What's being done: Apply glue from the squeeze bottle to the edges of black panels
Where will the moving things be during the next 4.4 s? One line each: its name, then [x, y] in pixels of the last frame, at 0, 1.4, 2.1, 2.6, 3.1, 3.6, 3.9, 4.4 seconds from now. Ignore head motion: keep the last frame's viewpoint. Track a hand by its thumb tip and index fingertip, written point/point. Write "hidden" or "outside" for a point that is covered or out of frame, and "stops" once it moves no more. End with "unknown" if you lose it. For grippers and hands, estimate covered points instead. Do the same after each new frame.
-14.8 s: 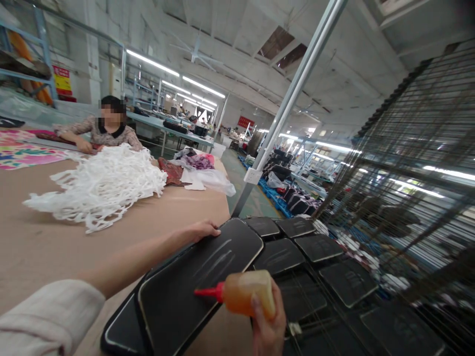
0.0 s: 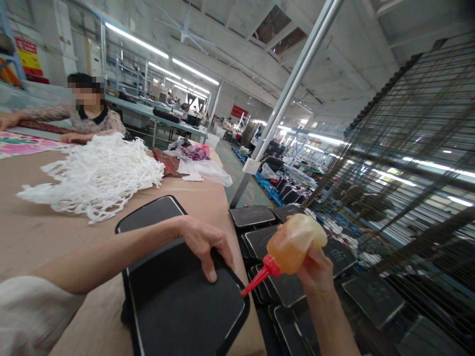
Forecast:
glue squeeze bottle with red nozzle: [292, 246] [294, 261] [293, 265] [297, 272] [283, 252] [274, 247] [270, 249] [266, 253]
black rounded rectangular panel: [178, 287] [171, 273] [161, 267] [165, 277] [178, 274] [184, 271] [187, 268] [193, 258]
left hand: [219, 297]/[233, 291] [213, 249]/[220, 252] [206, 237]/[210, 240] [207, 229]/[211, 232] [211, 220]/[212, 225] [211, 213]/[208, 220] [211, 212]/[207, 219] [206, 210]/[204, 216]
right hand: [310, 241]/[295, 217] [307, 262]/[307, 240] [304, 268]/[309, 251] [304, 274]/[314, 265] [291, 253]/[297, 246] [282, 246]/[287, 238] [278, 249]/[283, 238] [273, 253]/[278, 240]

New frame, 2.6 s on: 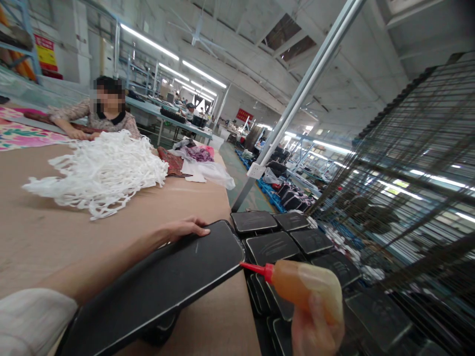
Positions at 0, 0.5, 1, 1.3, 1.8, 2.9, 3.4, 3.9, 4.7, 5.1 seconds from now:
glue squeeze bottle with red nozzle: [304, 288] [290, 264] [280, 259] [276, 261] [271, 265] [272, 287] [260, 288] [226, 271] [238, 265] [261, 269]
black rounded rectangular panel: [165, 283] [178, 279] [184, 276] [187, 273] [193, 263] [192, 243] [199, 232] [207, 223] [213, 234] [203, 241]
left hand: [211, 234]/[214, 237] [215, 225]/[215, 230] [215, 217]/[211, 224] [215, 216]/[210, 223] [210, 213]/[207, 219] [182, 210]/[184, 215] unknown
right hand: [313, 291]/[323, 281] [298, 266]/[305, 259] [289, 259]/[294, 249] [286, 261]/[290, 249] [280, 265]/[284, 251] [277, 288]/[288, 278] [270, 288]/[277, 282] [238, 270]/[228, 265] [251, 267]/[243, 260] unknown

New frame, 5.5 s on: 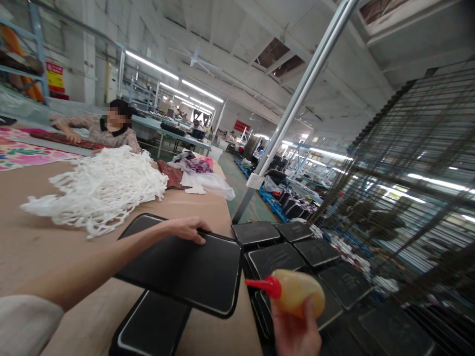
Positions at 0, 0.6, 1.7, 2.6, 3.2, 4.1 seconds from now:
glue squeeze bottle with red nozzle: [295, 293] [299, 272] [303, 294] [303, 300] [308, 310] [297, 304]
black rounded rectangular panel: [184, 264] [178, 286] [178, 278] [170, 274] [165, 277] [167, 294]
left hand: [202, 245]/[212, 245] [197, 255]/[208, 255] [197, 251]/[205, 256] [194, 249]/[201, 253] [196, 247]/[201, 251] [206, 247]/[207, 255]
right hand: [308, 299]/[297, 284] [309, 272]/[310, 260] [316, 297]/[318, 282] [307, 311]/[318, 302] [296, 317]/[316, 304] [301, 308]/[316, 305]

